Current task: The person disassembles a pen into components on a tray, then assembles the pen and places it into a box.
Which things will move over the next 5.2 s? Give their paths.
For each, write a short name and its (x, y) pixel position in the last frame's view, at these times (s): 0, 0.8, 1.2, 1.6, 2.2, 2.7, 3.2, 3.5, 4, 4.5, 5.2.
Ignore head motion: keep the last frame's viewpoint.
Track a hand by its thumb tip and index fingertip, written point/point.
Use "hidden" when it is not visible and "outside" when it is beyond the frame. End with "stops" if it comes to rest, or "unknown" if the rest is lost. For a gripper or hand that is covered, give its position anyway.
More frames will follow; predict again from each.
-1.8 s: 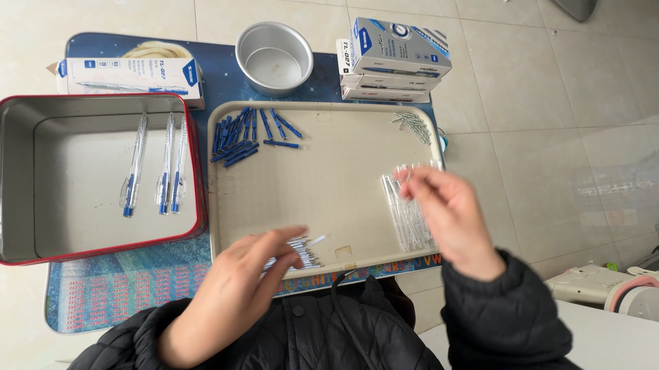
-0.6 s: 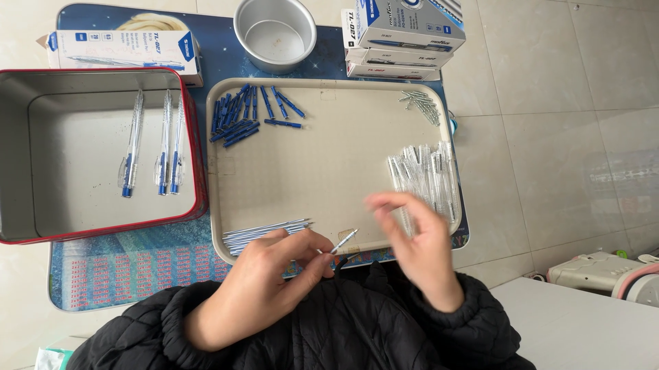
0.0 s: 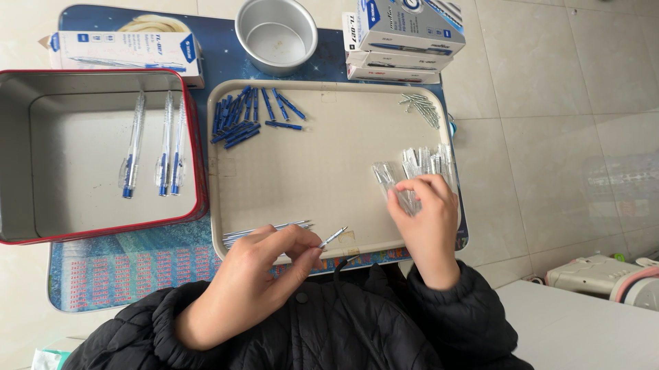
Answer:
clear pen barrel: (409, 199) (365, 222) (374, 224) (382, 221) (374, 223) (367, 224) (359, 231) (361, 228) (361, 232) (238, 194) (166, 142)
thin pen refill: (321, 246) (308, 223) hidden hidden hidden hidden hidden hidden hidden hidden hidden
blue pen plunger: (240, 132) (240, 132) (240, 132) (268, 156) (303, 186) (318, 223) (328, 225) (338, 219) (339, 226) (211, 199) (161, 174)
left hand: (315, 252)/(317, 250) (292, 225)/(297, 224) (349, 297)/(349, 231) (230, 149)/(234, 157) (293, 192)/(283, 194) (298, 226)/(295, 225) (323, 236)/(319, 210) (319, 236)/(318, 224) (319, 233)/(320, 225) (195, 205)/(196, 212) (145, 180)/(145, 189)
right hand: (394, 192)/(398, 193) (369, 218)/(372, 222) (354, 232)/(357, 223) (369, 227)/(375, 221) (359, 227)/(362, 217) (353, 229)/(357, 219) (347, 237)/(352, 223) (349, 233)/(353, 219) (349, 236)/(353, 224) (362, 234)/(389, 191) (376, 219)/(388, 193)

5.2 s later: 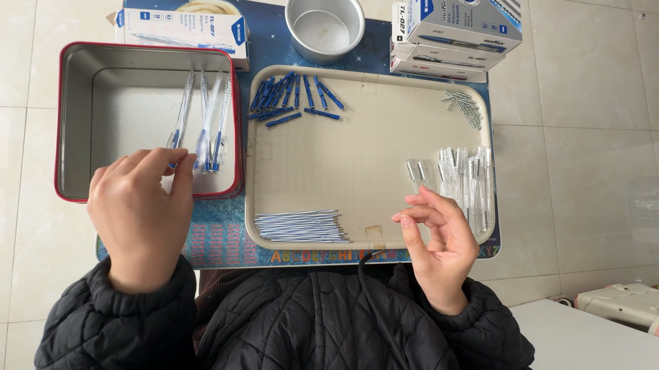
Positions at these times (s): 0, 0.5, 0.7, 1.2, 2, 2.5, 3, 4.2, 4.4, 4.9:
clear pen barrel: (424, 177) (424, 177) (424, 177) (424, 177) (424, 177) (424, 177) (424, 177) (387, 216) (386, 216) (395, 218)
thin pen refill: hidden hidden hidden (296, 197) (328, 215) hidden hidden hidden hidden hidden
thin pen refill: hidden hidden hidden hidden hidden (364, 234) (361, 232) (321, 198) (325, 202) hidden
small metal spring: hidden hidden hidden (471, 125) (444, 180) (404, 217) (388, 222) (339, 198) (342, 202) hidden
left hand: (186, 157)/(185, 166) (274, 213)/(289, 214) (276, 209)/(289, 214) (288, 201)/(278, 208) (299, 236)/(331, 214) (339, 248)/(368, 229) (340, 243)/(367, 225) (301, 203)/(317, 197) (302, 203)/(321, 199) (375, 258)/(389, 232)
right hand: (406, 218)/(422, 193) (409, 217)/(417, 197) (407, 217)/(409, 200) (473, 128)/(472, 128) (457, 180)/(441, 176) (408, 220)/(403, 212) (392, 223)/(387, 219) (379, 215)/(379, 204) (379, 215)/(379, 204) (379, 221)/(379, 213)

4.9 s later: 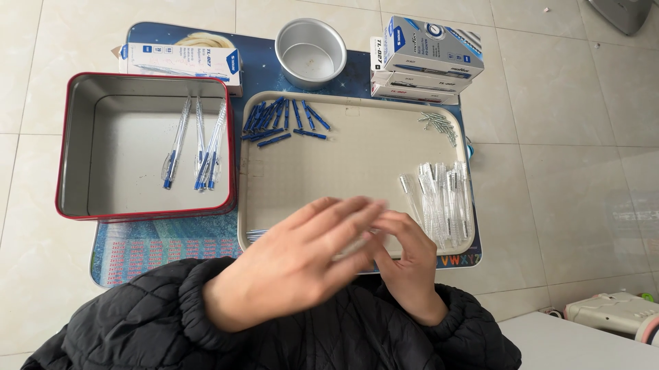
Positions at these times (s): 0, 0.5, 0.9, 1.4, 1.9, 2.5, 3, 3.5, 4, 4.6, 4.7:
clear pen barrel: (380, 225) (388, 226) (386, 226) (384, 226) (378, 227) (379, 228) (373, 231) (375, 231) (373, 231) (173, 144) (175, 146)
blue pen plunger: (274, 140) (278, 140) (272, 151) (293, 178) (328, 215) (342, 220) (347, 226) (355, 223) (349, 225) (159, 159) (163, 163)
left hand: (365, 264)/(376, 240) (263, 158)/(270, 168) (268, 179)/(280, 182) (261, 200)/(278, 205) (318, 211)/(323, 210) (323, 219)/(327, 217) (330, 225)/(333, 223) (345, 243)/(342, 216) (341, 247)/(338, 214) (151, 162)/(150, 164) (160, 165)/(158, 166)
right hand: (368, 232)/(368, 225) (374, 231)/(377, 222) (372, 231)/(375, 223) (371, 231)/(373, 222) (366, 231)/(369, 220) (364, 232)/(367, 221) (360, 235)/(361, 222) (363, 234)/(368, 223) (366, 234)/(367, 227) (392, 224)/(395, 210) (390, 225)/(393, 211)

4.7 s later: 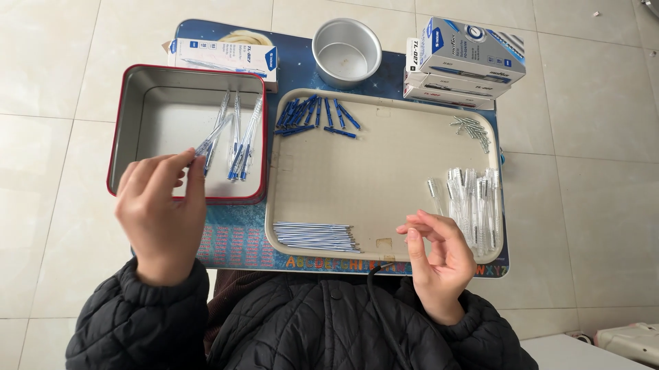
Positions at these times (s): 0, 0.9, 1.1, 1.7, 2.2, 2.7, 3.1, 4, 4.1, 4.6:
clear pen barrel: (210, 138) (228, 133) stops
thin pen refill: hidden hidden hidden (317, 215) (315, 216) (322, 218) (323, 220) (344, 227) (361, 245) (377, 249)
blue pen plunger: (199, 153) (222, 160) stops
small metal spring: hidden hidden hidden hidden hidden hidden (482, 151) (454, 192) (435, 223) (415, 230)
left hand: (195, 155)/(193, 156) (312, 224)/(306, 228) (314, 230)/(303, 230) (308, 217)/(299, 220) (306, 218)/(297, 221) (311, 222)/(303, 222) (315, 226)/(304, 226) (331, 239)/(336, 231) (355, 254)/(352, 250) (359, 264)/(358, 259)
right hand: (414, 230)/(418, 217) (411, 231)/(409, 222) (409, 231)/(407, 221) (485, 155)/(482, 152) (478, 152)/(475, 152) (495, 151)/(483, 145) (486, 155)/(482, 155) (458, 196)/(449, 188) (431, 229)/(426, 224) (413, 237)/(411, 231)

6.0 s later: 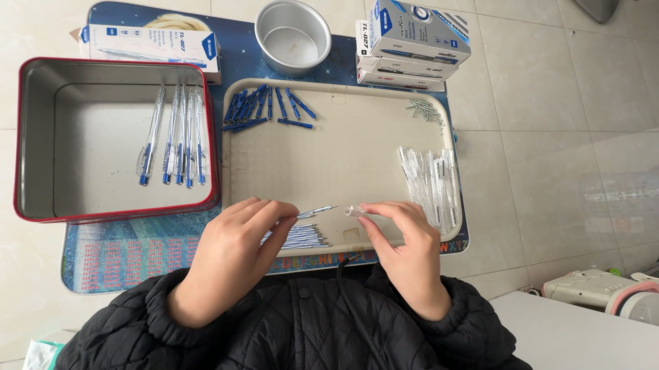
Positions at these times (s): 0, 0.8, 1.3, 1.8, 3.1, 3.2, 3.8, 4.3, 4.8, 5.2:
clear pen barrel: (378, 214) (362, 222) (387, 217) (386, 218) (386, 218) (384, 218) (160, 132) (157, 137) (148, 132) (148, 132)
thin pen refill: (302, 215) (326, 221) hidden hidden hidden hidden hidden hidden hidden hidden
blue pen plunger: (295, 123) (295, 123) hidden hidden (363, 208) (363, 209) (150, 160) (148, 162) (142, 164) (142, 164)
left hand: (292, 220)/(290, 219) (314, 228)/(316, 221) (303, 141)/(312, 136) (310, 140)/(319, 139) (345, 216)/(354, 200) (346, 220)/(352, 203) (146, 169)/(145, 172) (147, 176)/(146, 180) (275, 225)/(280, 218) (276, 214)/(271, 219)
right hand: (363, 218)/(365, 209) (351, 223)/(354, 219) (365, 219)/(371, 212) (363, 220)/(371, 214) (362, 220)/(376, 208) (363, 219)/(368, 212) (372, 217)/(393, 182) (373, 214)/(393, 181) (373, 216)/(407, 177) (454, 175)/(454, 168)

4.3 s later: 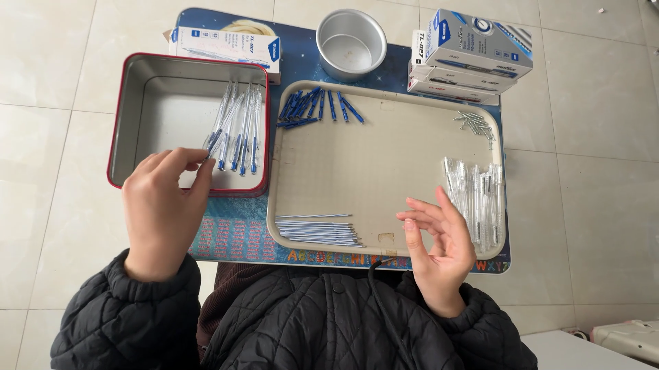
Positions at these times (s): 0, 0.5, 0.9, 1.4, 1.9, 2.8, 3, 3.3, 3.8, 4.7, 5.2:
clear pen barrel: (450, 183) (450, 183) (450, 183) (450, 183) (450, 183) (450, 183) (450, 183) (450, 183) (450, 183) (415, 223) (406, 224)
thin pen refill: hidden hidden (320, 210) (320, 204) (319, 203) (372, 232) (375, 233) (374, 233) (365, 229) (348, 217) (347, 216)
small metal spring: hidden hidden hidden hidden (497, 146) (400, 202) (397, 205) (393, 208) (377, 215) (368, 214) (380, 220)
left hand: (207, 161)/(206, 164) (312, 220)/(317, 214) (315, 210)/(310, 213) (312, 206)/(304, 208) (313, 207)/(302, 207) (365, 247)/(372, 245) (368, 249)/(374, 248) (369, 248)/(376, 243) (360, 242)/(364, 237) (343, 219)/(347, 214) (339, 213)/(348, 212)
right hand: (410, 221)/(435, 190) (411, 223)/(451, 188) (502, 192)/(502, 184) (488, 145)/(488, 149) (497, 149)/(499, 145) (401, 209)/(396, 209) (397, 211)/(391, 210) (393, 213)/(388, 215) (390, 219)/(385, 209) (402, 222)/(410, 218) (403, 222)/(406, 225)

